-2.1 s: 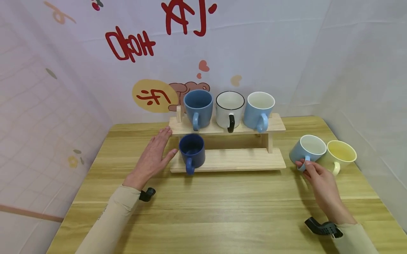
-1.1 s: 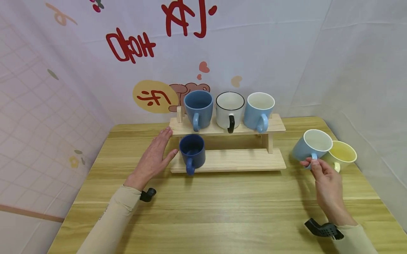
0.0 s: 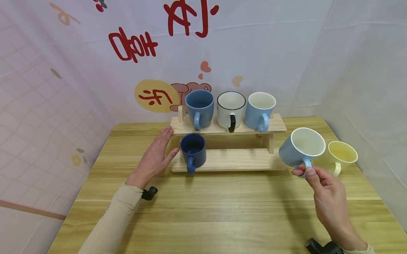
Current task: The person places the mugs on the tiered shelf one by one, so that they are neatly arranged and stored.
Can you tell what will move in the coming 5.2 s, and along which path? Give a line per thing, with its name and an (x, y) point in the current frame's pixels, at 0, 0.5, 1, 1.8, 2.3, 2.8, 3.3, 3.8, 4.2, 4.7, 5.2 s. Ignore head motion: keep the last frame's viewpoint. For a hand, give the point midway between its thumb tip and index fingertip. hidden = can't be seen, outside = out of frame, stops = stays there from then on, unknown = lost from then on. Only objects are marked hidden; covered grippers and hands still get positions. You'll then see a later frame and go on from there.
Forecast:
light blue mug with white interior: (302, 149) (283, 152) (260, 156) (232, 155) (224, 150) (220, 149) stops
right hand: (304, 169) (288, 177) (265, 181) (236, 176) (226, 169) (219, 165) (218, 165) (219, 165) (220, 164) (244, 164) (290, 167)

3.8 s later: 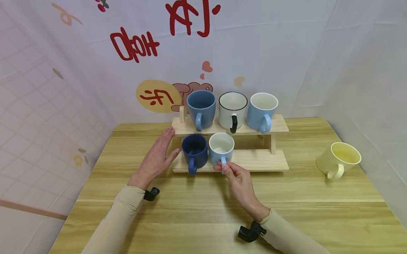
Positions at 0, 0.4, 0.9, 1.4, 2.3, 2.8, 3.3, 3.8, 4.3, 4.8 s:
pale yellow mug: (338, 159) (338, 159) (338, 159) (338, 159) (338, 159) (338, 159) (339, 159) (339, 159) (331, 157) (303, 157)
right hand: (220, 166) (221, 165) (246, 165) (292, 168) (360, 182) (349, 177) (336, 170) (340, 171) (332, 179) (307, 182)

